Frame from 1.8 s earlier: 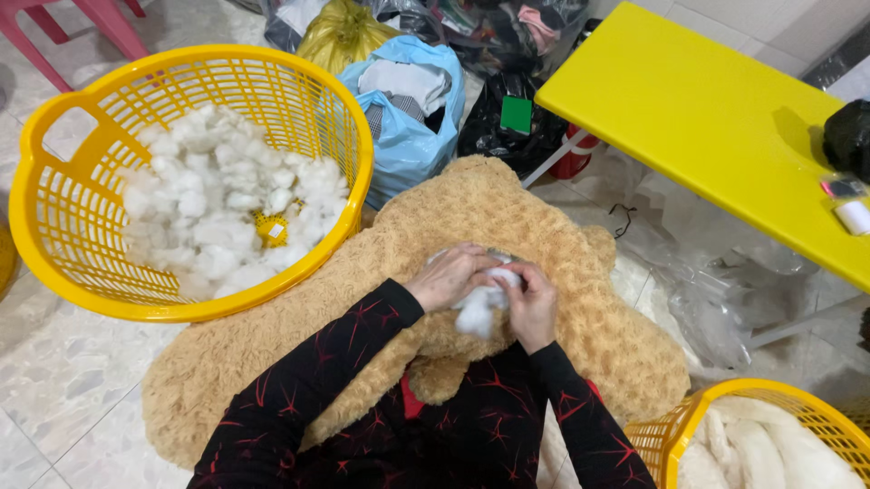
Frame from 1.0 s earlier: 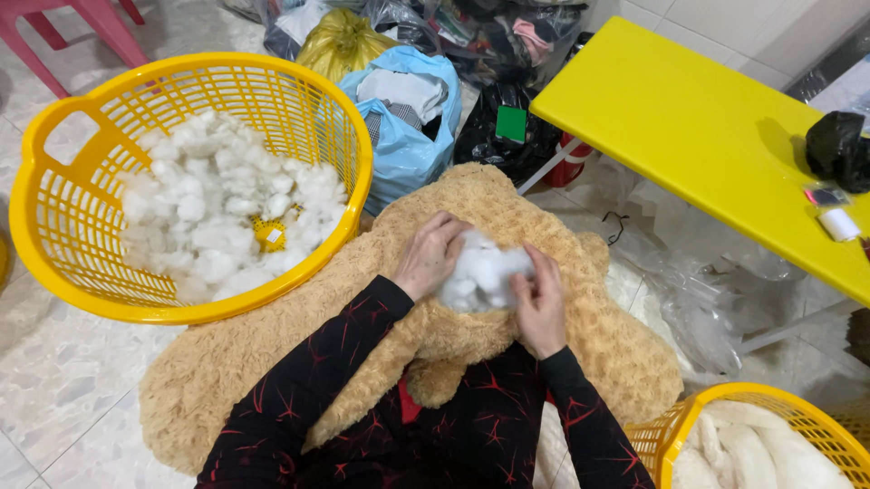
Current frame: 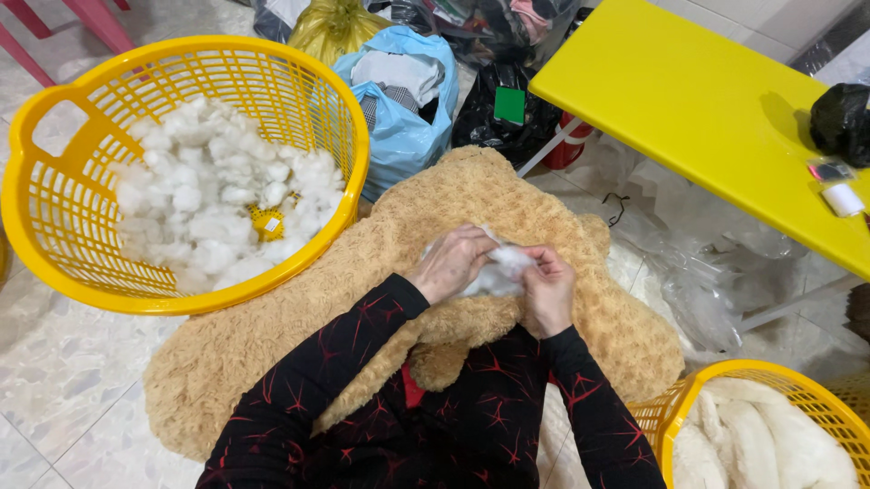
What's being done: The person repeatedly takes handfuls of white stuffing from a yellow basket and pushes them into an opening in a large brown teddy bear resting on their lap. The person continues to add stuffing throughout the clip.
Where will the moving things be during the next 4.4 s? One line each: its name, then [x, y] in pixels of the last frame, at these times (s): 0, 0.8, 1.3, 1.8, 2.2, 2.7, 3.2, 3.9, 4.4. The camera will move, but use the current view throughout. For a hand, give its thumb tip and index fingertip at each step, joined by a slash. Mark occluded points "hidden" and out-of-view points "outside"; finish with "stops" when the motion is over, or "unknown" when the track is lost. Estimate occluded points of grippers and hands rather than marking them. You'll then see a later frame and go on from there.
handful of white stuffing: [498, 266] [486, 256] [486, 243] [477, 256] [501, 263] [492, 259] [482, 259] [486, 252] [472, 252]
left hand: [490, 253]/[503, 248] [455, 238]/[458, 232] [488, 257]/[470, 233] [427, 235]/[450, 225] [472, 278]/[495, 222] [478, 260]/[477, 256] [459, 234]/[453, 230] [445, 224]/[439, 219] [436, 230]/[433, 223]
right hand: [521, 265]/[517, 252] [535, 266]/[530, 253] [486, 269]/[496, 250] [514, 262]/[513, 256] [525, 277]/[535, 233] [481, 279]/[494, 252] [504, 265]/[507, 262] [456, 270]/[469, 251] [515, 250]/[518, 249]

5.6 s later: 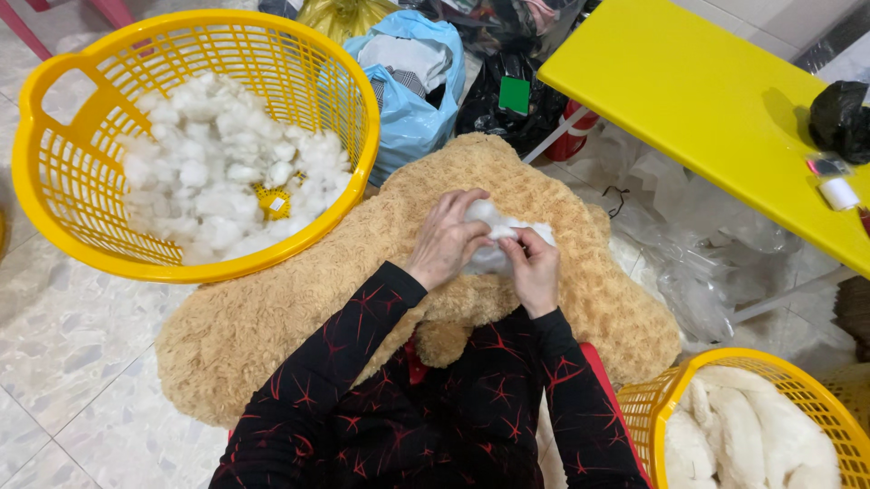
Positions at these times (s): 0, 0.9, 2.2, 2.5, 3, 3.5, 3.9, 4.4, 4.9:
handful of white stuffing: [498, 234] [500, 237] [492, 241] [496, 236] [490, 230] [483, 230] [492, 230] [476, 218] [481, 238]
left hand: [490, 246]/[485, 238] [477, 241]/[486, 224] [443, 230]/[444, 226] [478, 271]/[485, 232] [470, 291]/[507, 235] [496, 279]/[479, 217] [471, 281]/[493, 231] [480, 250]/[468, 223] [469, 248]/[462, 223]
right hand: [504, 240]/[503, 237] [521, 264]/[508, 252] [493, 285]/[498, 248] [503, 264]/[497, 251] [502, 275]/[521, 236] [500, 244]/[504, 216] [503, 286]/[504, 251] [480, 246]/[490, 228] [496, 247]/[497, 229]

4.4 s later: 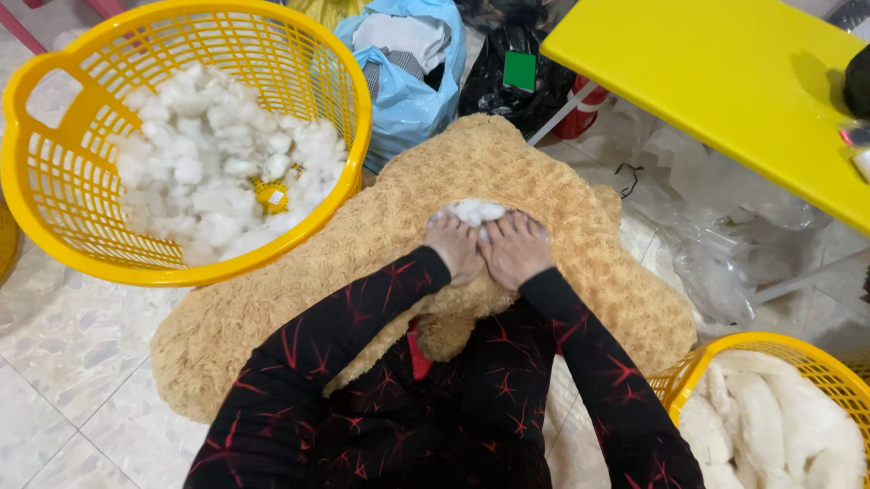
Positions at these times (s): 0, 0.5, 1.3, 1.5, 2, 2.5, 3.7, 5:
handful of white stuffing: [478, 215] [484, 234] [488, 240] [489, 232] [496, 241] [472, 224] [477, 241] [488, 239]
left hand: [483, 248]/[471, 219] [473, 245]/[465, 220] [472, 237]/[468, 225] [471, 267]/[474, 239] [481, 303]/[466, 228] [488, 293]/[490, 222] [471, 197]/[474, 145] [475, 185]/[469, 160]
right hand: [483, 243]/[493, 224] [500, 244]/[501, 225] [496, 240]/[503, 228] [501, 282]/[508, 253] [487, 285]/[543, 279] [498, 250]/[502, 233] [492, 235]/[509, 224] [462, 248]/[454, 236]

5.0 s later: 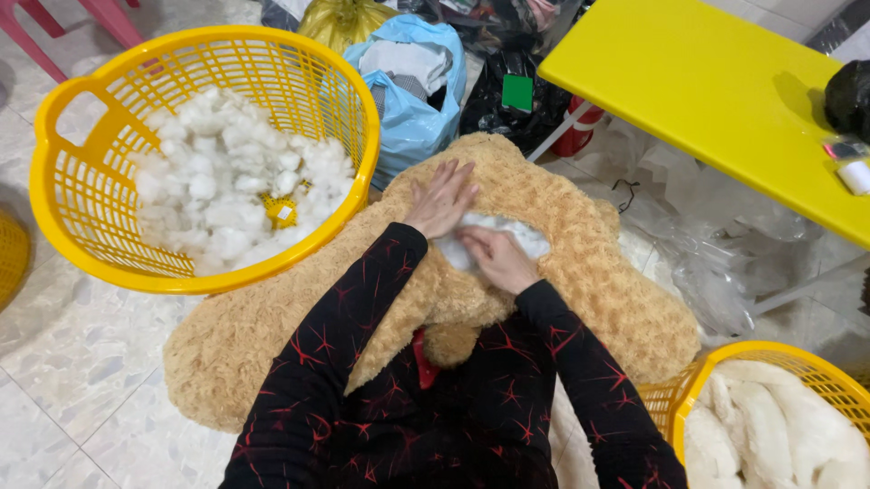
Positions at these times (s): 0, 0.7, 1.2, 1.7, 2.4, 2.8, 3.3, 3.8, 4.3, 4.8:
left hand: [476, 185]/[469, 161] [487, 209]/[476, 182] [474, 195]/[469, 178] [478, 205]/[473, 183] [470, 228]/[474, 202] [446, 275]/[445, 264] [441, 290]/[435, 278] [450, 303]/[448, 290] [431, 266]/[441, 243] [305, 226]/[303, 203]
right hand: [464, 247]/[456, 235] [496, 230]/[496, 230] [436, 291]/[463, 285] [459, 269]/[479, 235] [460, 316]/[478, 304] [469, 305]/[459, 237] [453, 302]/[457, 301] [471, 331]/[464, 269] [477, 234]/[475, 209] [301, 186]/[300, 178]

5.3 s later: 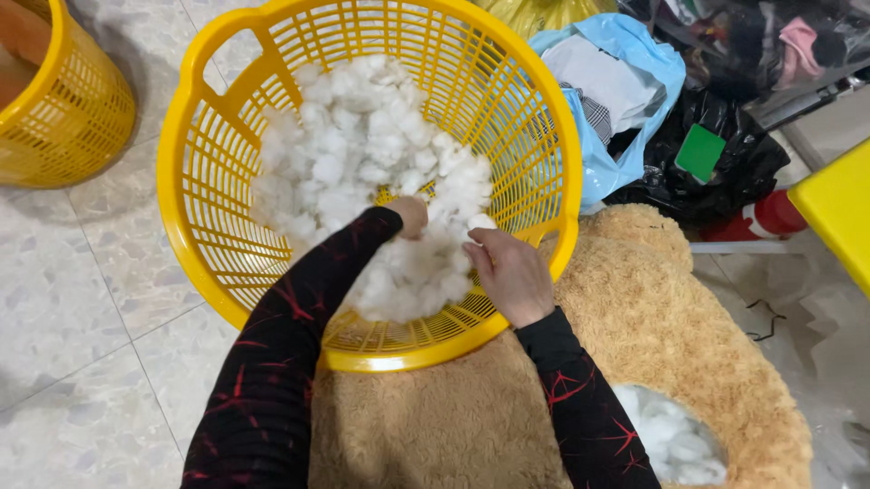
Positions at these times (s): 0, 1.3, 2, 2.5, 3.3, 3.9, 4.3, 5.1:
handful of white stuffing: [442, 224] [701, 456] [731, 442] [712, 443] [707, 440] [691, 443] [672, 424] [693, 424]
left hand: [416, 234]/[413, 227] [698, 462]/[723, 435] [630, 391]/[626, 392] [721, 439]/[724, 434] [664, 403]/[690, 383] [667, 391]/[683, 364] [645, 435]/[656, 414] [674, 434]/[691, 388]
right hand: [469, 247]/[474, 234] [723, 457]/[727, 448] [814, 473]/[816, 467] [727, 449]/[731, 436] [778, 460]/[781, 445] [740, 488]/[740, 479] [674, 462]/[682, 443] [727, 436]/[730, 432]

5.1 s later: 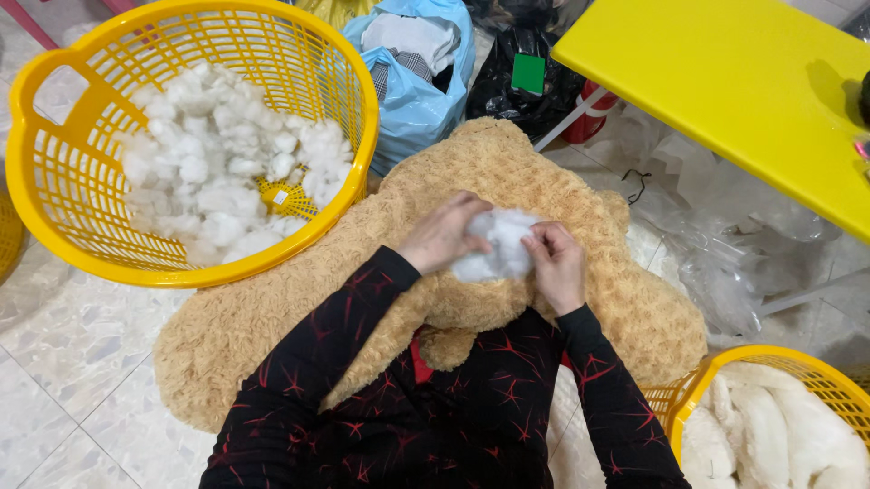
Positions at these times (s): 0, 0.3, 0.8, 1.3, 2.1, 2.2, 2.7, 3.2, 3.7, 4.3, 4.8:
large brown teddy bear: [453, 259] [453, 259] [453, 259] [453, 259] [453, 259] [453, 259] [453, 259] [453, 259] [453, 259] [462, 262] [437, 266]
handful of white stuffing: [500, 238] [509, 236] [498, 227] [498, 249] [505, 245] [504, 249] [505, 229] [503, 233] [501, 227] [497, 243] [464, 253]
left hand: [482, 244]/[485, 210] [472, 226]/[479, 222] [477, 207]/[480, 202] [490, 226]/[496, 224] [506, 252]/[515, 218] [498, 242]/[508, 226] [476, 232]/[478, 187] [481, 213]/[488, 207] [477, 243]/[488, 186] [494, 243]/[486, 223] [398, 219]/[409, 190]
right hand: [528, 238]/[532, 236] [538, 233]/[539, 233] [532, 240]/[537, 238] [512, 255]/[506, 231] [517, 239]/[513, 231] [527, 236]/[524, 231] [553, 228]/[550, 225] [544, 229]/[541, 231] [492, 259]/[506, 217] [503, 242]/[508, 226] [499, 243]/[483, 233]

